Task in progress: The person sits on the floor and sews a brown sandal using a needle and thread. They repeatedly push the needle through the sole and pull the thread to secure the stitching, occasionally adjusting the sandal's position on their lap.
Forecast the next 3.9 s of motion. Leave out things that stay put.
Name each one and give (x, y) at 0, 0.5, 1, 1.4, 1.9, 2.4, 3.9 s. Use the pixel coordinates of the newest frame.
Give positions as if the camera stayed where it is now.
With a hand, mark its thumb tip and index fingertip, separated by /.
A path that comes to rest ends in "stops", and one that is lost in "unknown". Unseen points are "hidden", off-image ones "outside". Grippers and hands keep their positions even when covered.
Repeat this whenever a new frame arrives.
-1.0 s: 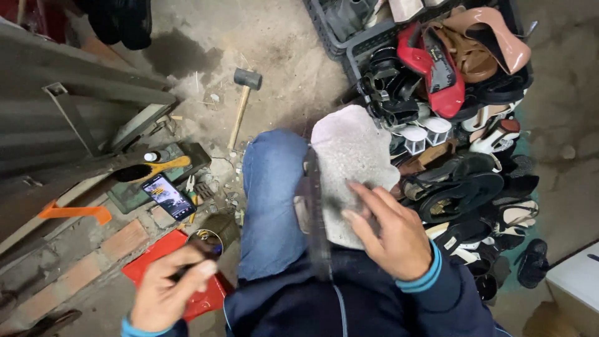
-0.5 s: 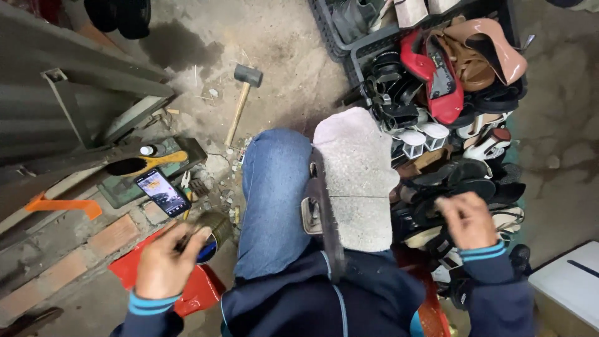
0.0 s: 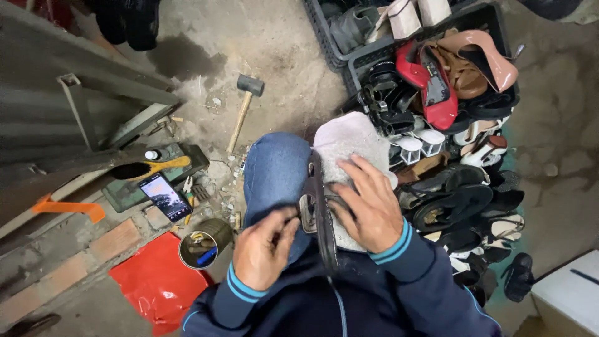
brown sandal: (318, 211) (343, 207) (357, 205) (359, 202) (365, 202) (357, 207) (374, 207)
sewing awl needle: (279, 234) (330, 256) (353, 259) (356, 255) (349, 252) (288, 222) hidden
left hand: (295, 224)/(295, 214) (345, 241)/(340, 210) (358, 244)/(354, 210) (358, 245)/(358, 209) (356, 244)/(359, 211) (292, 233)/(294, 206) (353, 245)/(368, 216)
right hand: (330, 201)/(333, 188) (388, 251)/(363, 179) (423, 246)/(372, 210) (421, 250)/(380, 229) (434, 239)/(414, 260) (410, 246)/(398, 228) (412, 230)/(419, 257)

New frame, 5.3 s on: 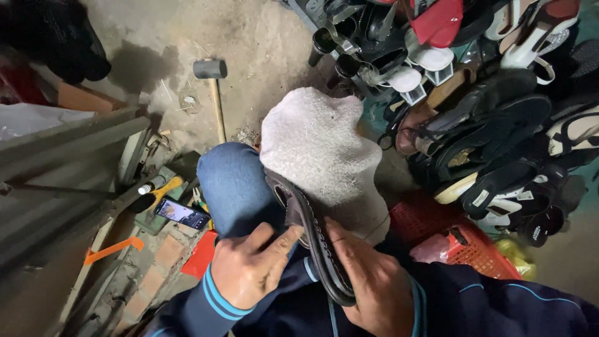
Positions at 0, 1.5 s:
left hand: (287, 251)/(298, 226) (285, 238)/(304, 230)
right hand: (350, 280)/(329, 226) (336, 272)/(334, 227)

